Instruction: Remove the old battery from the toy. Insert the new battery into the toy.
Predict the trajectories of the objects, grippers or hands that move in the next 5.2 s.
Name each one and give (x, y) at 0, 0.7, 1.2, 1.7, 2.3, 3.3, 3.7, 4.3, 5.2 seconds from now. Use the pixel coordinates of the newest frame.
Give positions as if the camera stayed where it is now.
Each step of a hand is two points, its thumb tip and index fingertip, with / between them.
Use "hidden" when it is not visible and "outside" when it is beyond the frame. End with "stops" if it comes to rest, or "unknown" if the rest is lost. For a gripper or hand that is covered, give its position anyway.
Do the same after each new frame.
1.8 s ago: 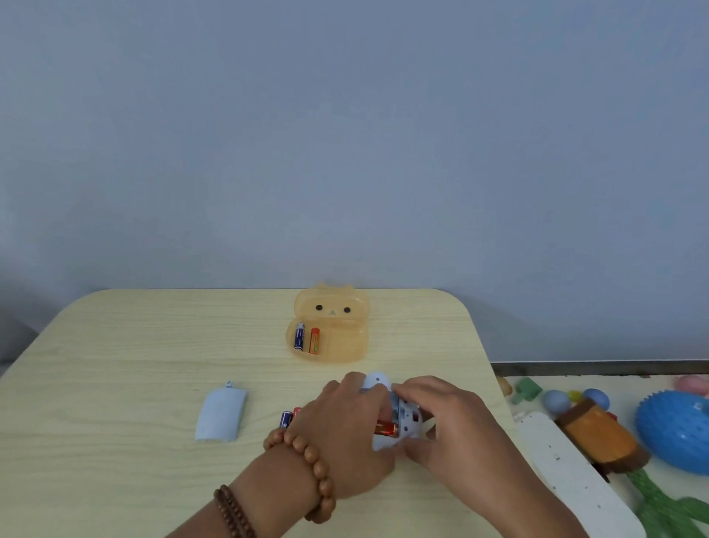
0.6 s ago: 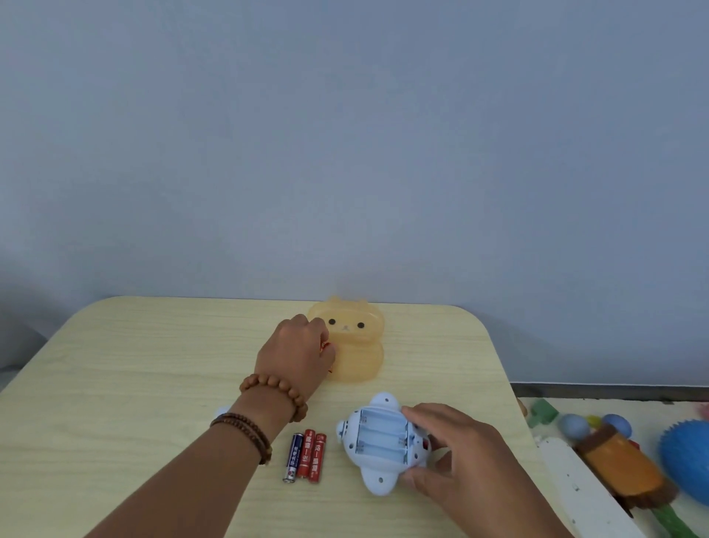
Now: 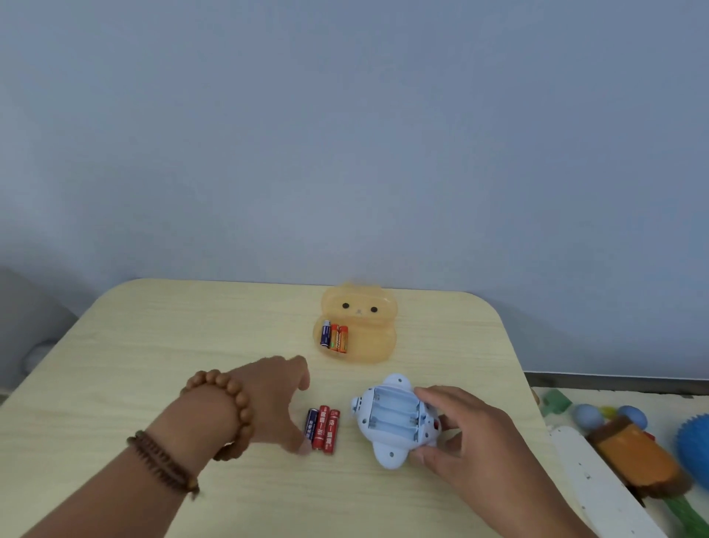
dark blue battery: (309, 427) (304, 399) (364, 370) (378, 386) (395, 399) (401, 393) (392, 394) (386, 394) (391, 400)
red battery: (320, 427) (320, 427) (320, 427) (320, 427) (320, 427) (320, 427) (320, 427) (320, 427) (368, 385)
left hand: (311, 448)/(308, 387) (303, 419)/(310, 385) (366, 373)/(385, 352) (389, 395)/(400, 385) (397, 405)/(405, 399) (393, 433)/(404, 363) (386, 428)/(401, 364) (328, 416)/(328, 376) (369, 386)/(386, 362)
right hand: (415, 453)/(407, 392) (405, 451)/(400, 389) (404, 452)/(400, 390) (404, 452)/(401, 390) (410, 450)/(400, 408) (417, 402)/(419, 366) (412, 394)/(405, 390) (404, 390)/(399, 395) (406, 392)/(400, 392)

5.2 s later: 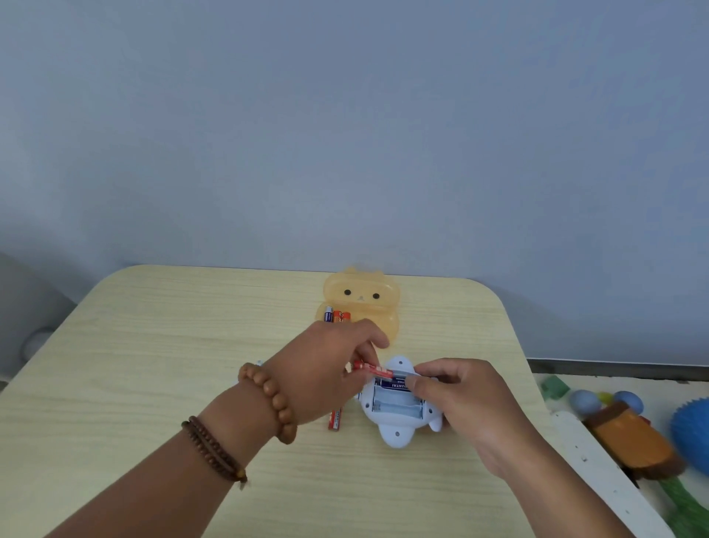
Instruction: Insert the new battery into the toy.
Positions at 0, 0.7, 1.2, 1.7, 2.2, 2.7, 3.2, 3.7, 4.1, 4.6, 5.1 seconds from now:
white toy airplane: (399, 402) (398, 409) (401, 406) (402, 405) (401, 406) (405, 406) (405, 407) (410, 412) (418, 414) (412, 412) (414, 408)
dark blue battery: (395, 384) (399, 383) (402, 382) (403, 384) (400, 386) (406, 388) (407, 388) (411, 389) (415, 390) stops
red battery: (373, 369) (397, 393) (403, 396) (401, 398) (401, 400) (403, 401) (401, 401) hidden hidden hidden hidden
red battery: (335, 419) (335, 419) (335, 419) (335, 419) (335, 419) (335, 419) (388, 372) (403, 406) (415, 411) (411, 415) (403, 415)
left hand: (372, 371)/(390, 347) (392, 394)/(401, 384) (399, 390)/(398, 369) (389, 391)/(381, 375) (395, 393)/(379, 374) (349, 389)/(323, 368) (386, 387)/(392, 371) (409, 408)/(425, 396) (419, 412)/(431, 406) (419, 410)/(431, 408) (413, 429)/(417, 410)
right hand: (410, 377)/(403, 377) (404, 376)/(398, 376) (402, 393)/(404, 379) (406, 397)/(406, 380) (406, 396)/(400, 381) (412, 400)/(406, 382) (412, 398)/(407, 382) (413, 403)/(405, 383) (425, 408)/(408, 381) (419, 413)/(402, 388) (424, 419)/(401, 387)

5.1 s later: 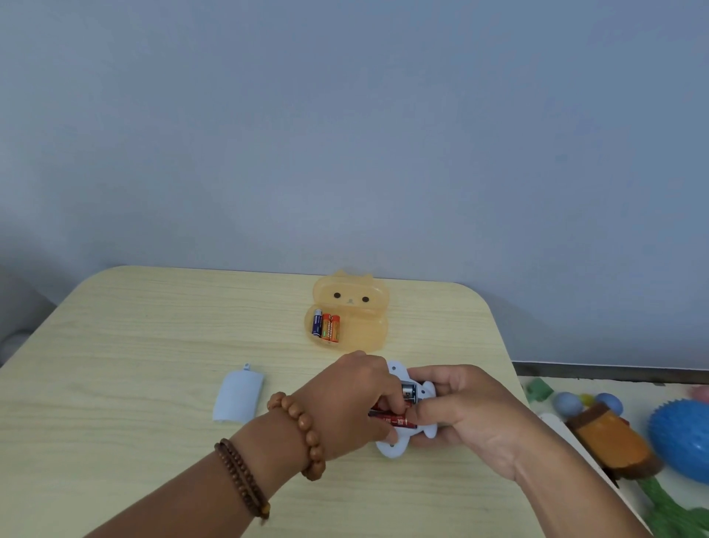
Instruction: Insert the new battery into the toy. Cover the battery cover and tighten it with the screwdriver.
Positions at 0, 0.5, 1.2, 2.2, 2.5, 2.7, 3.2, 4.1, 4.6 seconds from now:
white toy airplane: (403, 410) (402, 405) (398, 404) (391, 403) (394, 404) (395, 404) (395, 402) stops
white battery cover: (238, 395) (238, 395) (238, 395) (297, 353) (397, 374) (391, 383) (391, 390) stops
small black screwdriver: hidden hidden hidden hidden hidden hidden hidden (477, 419) (471, 386)
dark blue battery: (408, 390) (404, 386) (395, 385) (390, 387) (371, 384) hidden hidden hidden hidden
left hand: (402, 431)/(406, 412) (405, 425)/(406, 411) (405, 420)/(411, 360) (306, 368)/(294, 341) (419, 407)/(417, 344) (412, 412)/(412, 355) (402, 417)/(411, 356) (407, 412)/(410, 352) (409, 412)/(412, 352)
right hand: (413, 421)/(390, 390) (408, 420)/(390, 377) (412, 419)/(393, 388) (405, 410)/(397, 370) (397, 406)/(398, 367) (399, 411)/(404, 366) (409, 414)/(403, 365) (457, 429)/(471, 422) (477, 387)/(468, 397)

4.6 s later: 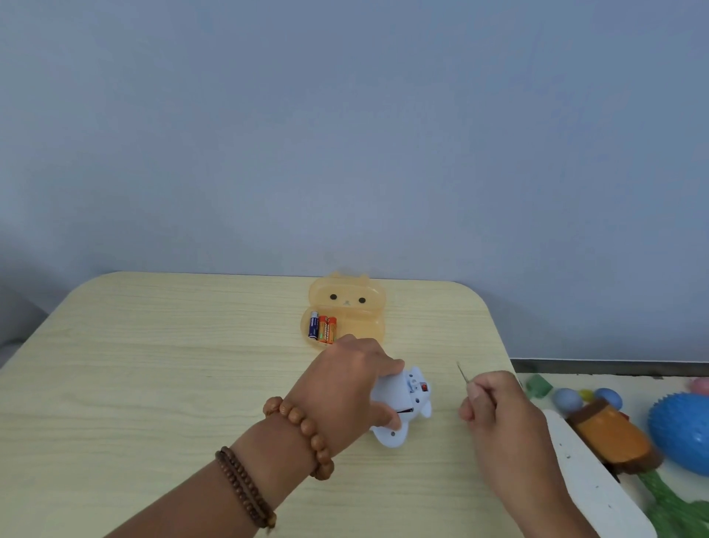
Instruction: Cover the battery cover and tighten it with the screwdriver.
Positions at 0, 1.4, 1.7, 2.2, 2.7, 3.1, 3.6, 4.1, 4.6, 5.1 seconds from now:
white toy airplane: (397, 400) (400, 399) (405, 402) (410, 405) (411, 403) (411, 406) (405, 403) stops
white battery cover: (390, 392) (394, 397) (398, 400) (404, 401) (405, 401) (407, 402) (399, 399) stops
small black screwdriver: (470, 386) (481, 384) (460, 388) (435, 383) (433, 384) (431, 385) (429, 386) (427, 376) (438, 377) (436, 378)
left hand: (407, 414)/(409, 353) (404, 404)/(410, 356) (406, 408)/(413, 361) (408, 407)/(419, 371) (409, 408)/(419, 373) (408, 409)/(427, 372) (404, 410)/(417, 373) (401, 409)/(419, 376) stops
right hand: (475, 386)/(467, 397) (458, 377)/(448, 381) (453, 386)/(444, 397) (469, 386)/(425, 363) (439, 373)/(421, 348) (417, 363)/(416, 345) (423, 359)/(409, 349) (418, 373)/(392, 350) (413, 371)/(394, 319) (420, 372)/(395, 326)

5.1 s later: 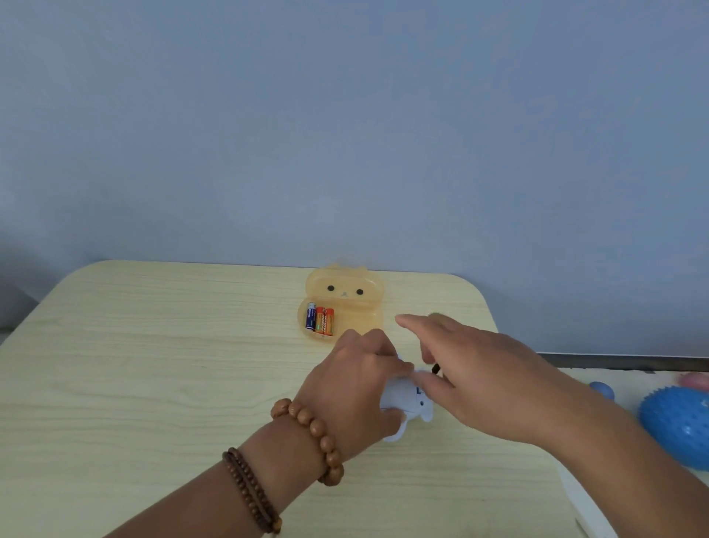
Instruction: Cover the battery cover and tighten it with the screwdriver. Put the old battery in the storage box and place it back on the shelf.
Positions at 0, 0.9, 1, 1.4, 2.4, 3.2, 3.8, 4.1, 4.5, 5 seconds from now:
white toy airplane: (402, 398) (401, 397) (403, 397) (404, 399) (401, 396) (400, 396) (419, 332) (424, 299) stops
white battery cover: (398, 395) (396, 393) (397, 394) (400, 396) (395, 392) (393, 391) (420, 330) (425, 296) stops
small black screwdriver: (435, 369) (428, 383) (431, 384) (440, 388) (460, 398) (463, 411) (466, 421) stops
left hand: (399, 406)/(418, 373) (400, 405)/(413, 370) (400, 405)/(417, 370) (400, 405)/(420, 372) (405, 404)/(414, 354) (405, 407)/(415, 357) (397, 345)/(392, 294) (351, 342)/(315, 266) (341, 348)/(312, 266) (335, 353)/(307, 270)
right hand: (419, 364)/(394, 317) (429, 366)/(400, 333) (423, 361)/(402, 335) (425, 368)/(396, 342) (447, 393)/(458, 407) (407, 435)/(399, 348) (443, 365)/(433, 316) (441, 328)/(435, 285) (435, 323)/(427, 280) (368, 272)/(373, 241)

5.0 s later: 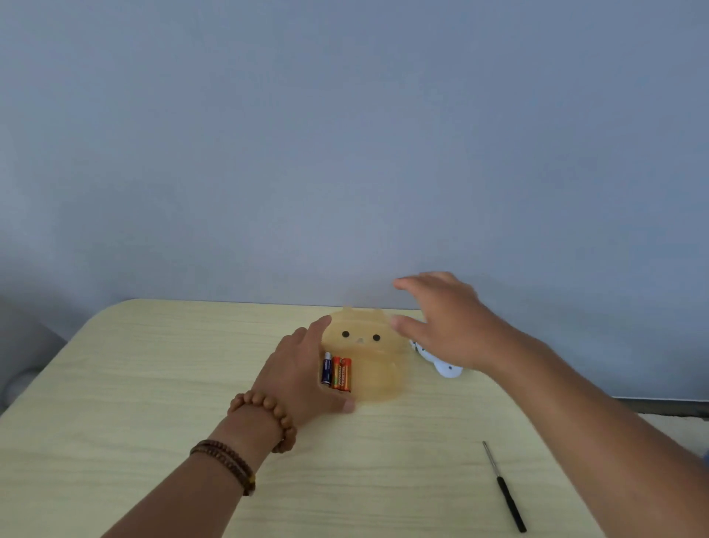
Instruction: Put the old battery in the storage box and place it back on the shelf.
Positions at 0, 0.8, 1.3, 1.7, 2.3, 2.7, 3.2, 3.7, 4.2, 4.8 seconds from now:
translucent orange bear storage box: (363, 357) (351, 386) (352, 405) (355, 413) (355, 414) (363, 414) (330, 385) hidden hidden hidden
small black screwdriver: (504, 487) (504, 487) (504, 487) (504, 487) (504, 487) (504, 487) (505, 392) hidden hidden hidden
orange battery: (346, 374) (340, 396) (341, 411) (345, 416) (343, 418) (344, 418) (312, 387) hidden hidden hidden
left hand: (357, 403)/(328, 312) (348, 424)/(326, 351) (343, 426)/(338, 362) (341, 431)/(346, 369) (339, 435)/(346, 367) (355, 454)/(345, 386) (315, 422)/(302, 361) unknown
right hand: (391, 316)/(396, 282) (362, 374)/(362, 350) (368, 437)/(363, 391) (360, 441)/(352, 378) (360, 454)/(355, 376) (479, 516)/(509, 488) (509, 410)/(515, 421) unknown

